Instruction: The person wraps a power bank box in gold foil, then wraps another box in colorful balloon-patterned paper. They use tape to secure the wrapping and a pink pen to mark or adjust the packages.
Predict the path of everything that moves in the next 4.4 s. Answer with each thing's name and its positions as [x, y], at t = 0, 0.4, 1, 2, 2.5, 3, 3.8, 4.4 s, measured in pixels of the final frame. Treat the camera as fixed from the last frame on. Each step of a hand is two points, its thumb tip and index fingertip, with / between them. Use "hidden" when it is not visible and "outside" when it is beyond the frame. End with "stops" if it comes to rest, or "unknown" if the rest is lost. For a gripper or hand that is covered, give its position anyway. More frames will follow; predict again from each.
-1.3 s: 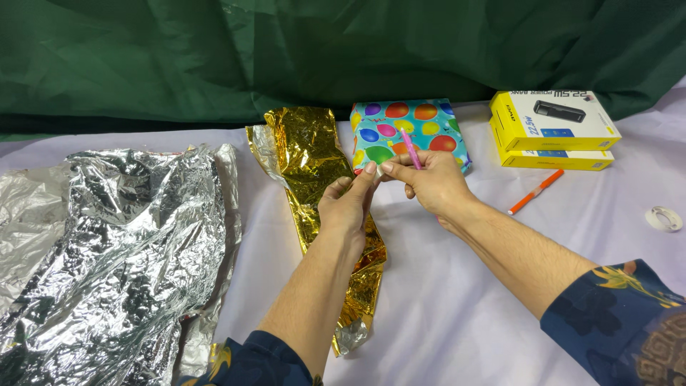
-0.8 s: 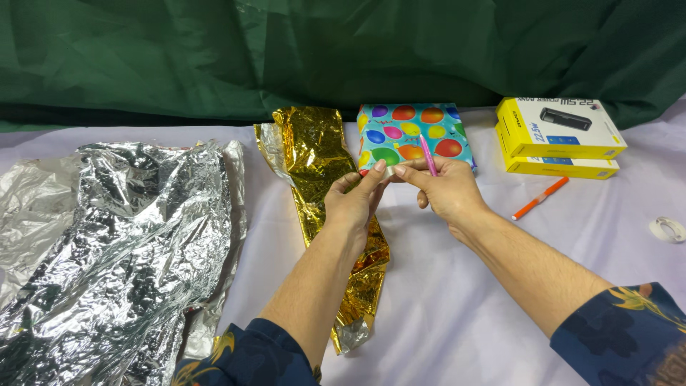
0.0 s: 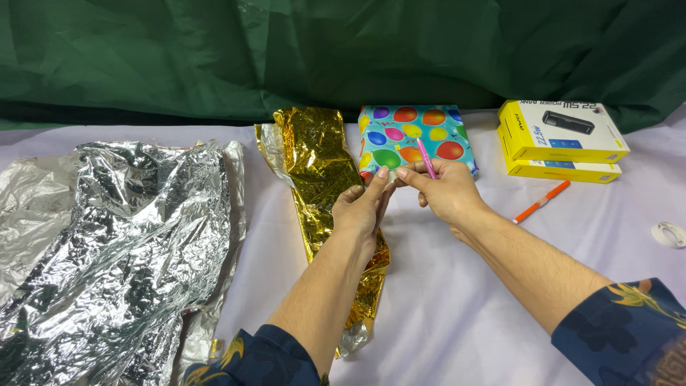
pink pen: [427, 161] [428, 162] [428, 166] [418, 174] [430, 170] [446, 160] [450, 167] [444, 169]
left hand: [382, 172]/[366, 185] [383, 173]/[364, 186] [385, 174]/[364, 188] [391, 183]/[373, 193] [408, 191]/[388, 206] [408, 191]/[402, 196] [412, 202]/[412, 202] [432, 216]/[421, 204]
right hand: [398, 173]/[400, 178] [398, 177]/[400, 184] [401, 183]/[400, 189] [406, 185]/[408, 196] [419, 177]/[428, 179] [419, 186]/[423, 181] [430, 191]/[432, 179] [431, 192]/[434, 181]

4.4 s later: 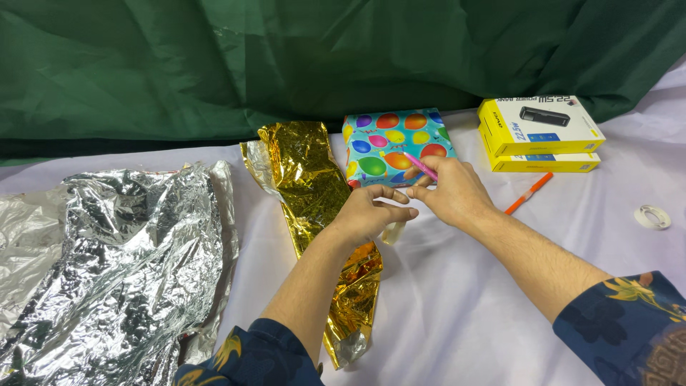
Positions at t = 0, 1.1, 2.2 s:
pink pen: [422, 168] [412, 212] hidden
left hand: [415, 215]/[404, 204] [402, 233]/[390, 198] [412, 234]/[408, 194]
right hand: [412, 192]/[414, 181] [420, 221]/[409, 215] [410, 221]/[401, 218]

